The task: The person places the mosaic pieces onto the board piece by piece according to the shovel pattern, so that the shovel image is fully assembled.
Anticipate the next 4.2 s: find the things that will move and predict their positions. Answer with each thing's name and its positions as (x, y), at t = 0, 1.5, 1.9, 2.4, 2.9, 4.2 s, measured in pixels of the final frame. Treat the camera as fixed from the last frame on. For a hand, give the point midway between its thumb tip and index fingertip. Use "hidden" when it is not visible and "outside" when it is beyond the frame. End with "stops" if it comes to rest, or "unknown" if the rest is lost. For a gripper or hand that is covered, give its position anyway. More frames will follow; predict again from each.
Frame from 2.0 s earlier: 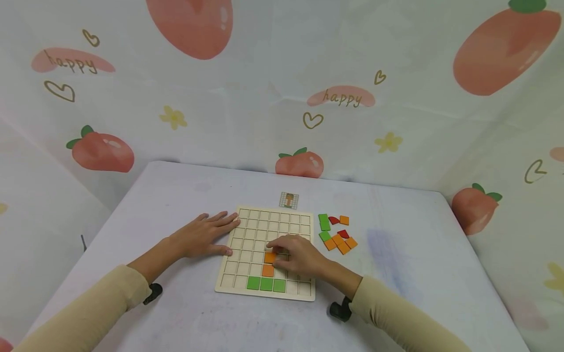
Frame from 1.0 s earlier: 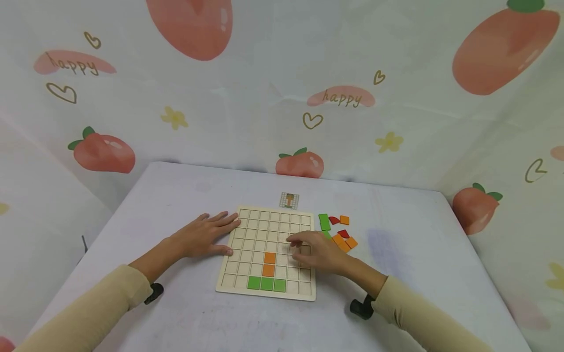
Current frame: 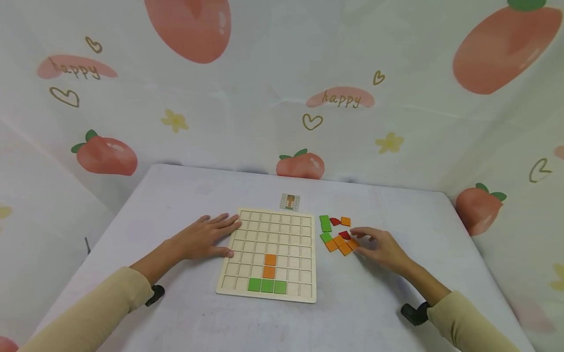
orange square tile: (352, 244) (342, 239) (316, 236) (289, 240) (275, 243) (272, 248)
right hand: (351, 243) (341, 239) (314, 237) (287, 239) (271, 244) (274, 247)

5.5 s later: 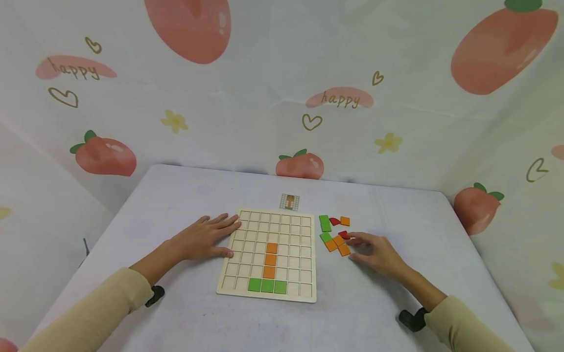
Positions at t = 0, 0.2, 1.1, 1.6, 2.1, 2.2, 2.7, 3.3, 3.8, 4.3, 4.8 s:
orange square tile: (344, 250) (344, 250) (343, 254) (334, 248) (311, 235) (306, 233) (284, 236) (276, 236) stops
right hand: (346, 249) (345, 248) (343, 251) (335, 247) (312, 233) (307, 232) (283, 234) (272, 236) stops

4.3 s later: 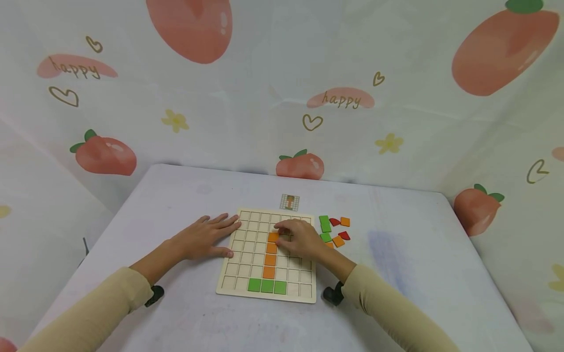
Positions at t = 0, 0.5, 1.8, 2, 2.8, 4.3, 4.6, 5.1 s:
orange square tile: (338, 242) (338, 242) (339, 241) (338, 241) (338, 238) (291, 237) (287, 239) (285, 237)
right hand: (271, 236) (272, 235) (338, 239) (337, 239) (335, 238) (288, 236) (283, 239) (280, 239)

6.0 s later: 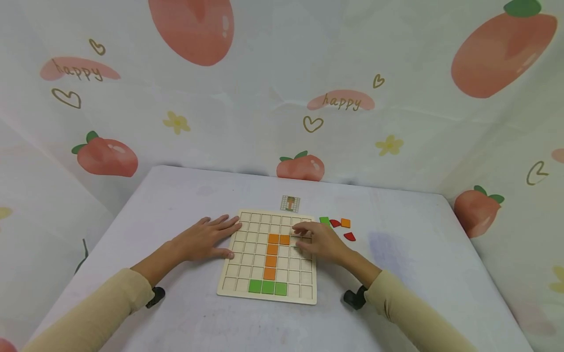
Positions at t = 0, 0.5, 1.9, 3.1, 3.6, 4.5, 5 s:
orange square tile: (329, 249) (329, 249) (327, 247) (281, 232) (276, 230) stops
right hand: (292, 238) (328, 246) (328, 246) (280, 231) (273, 228) stops

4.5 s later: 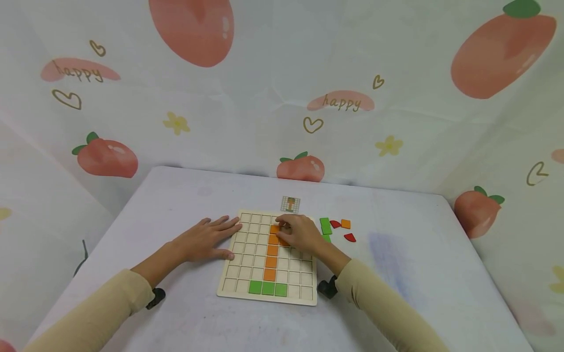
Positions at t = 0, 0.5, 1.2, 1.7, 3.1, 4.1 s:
orange square tile: (345, 224) (345, 224) (345, 224) (345, 224) (314, 221) (270, 233)
right hand: (272, 229) (276, 228) (330, 220) (346, 222) (313, 220) (268, 234)

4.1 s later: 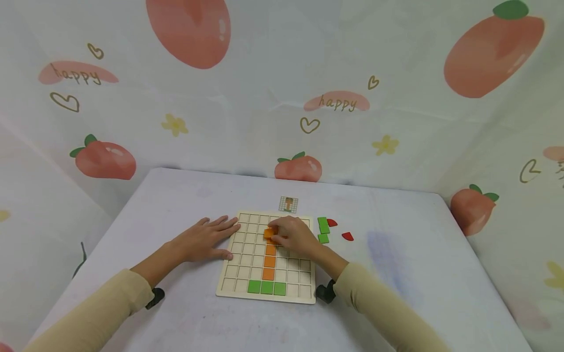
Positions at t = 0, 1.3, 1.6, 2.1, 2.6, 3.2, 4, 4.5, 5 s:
right hand: (266, 233) (258, 238) (264, 235) (259, 237) (261, 236) (306, 236) (324, 241) stops

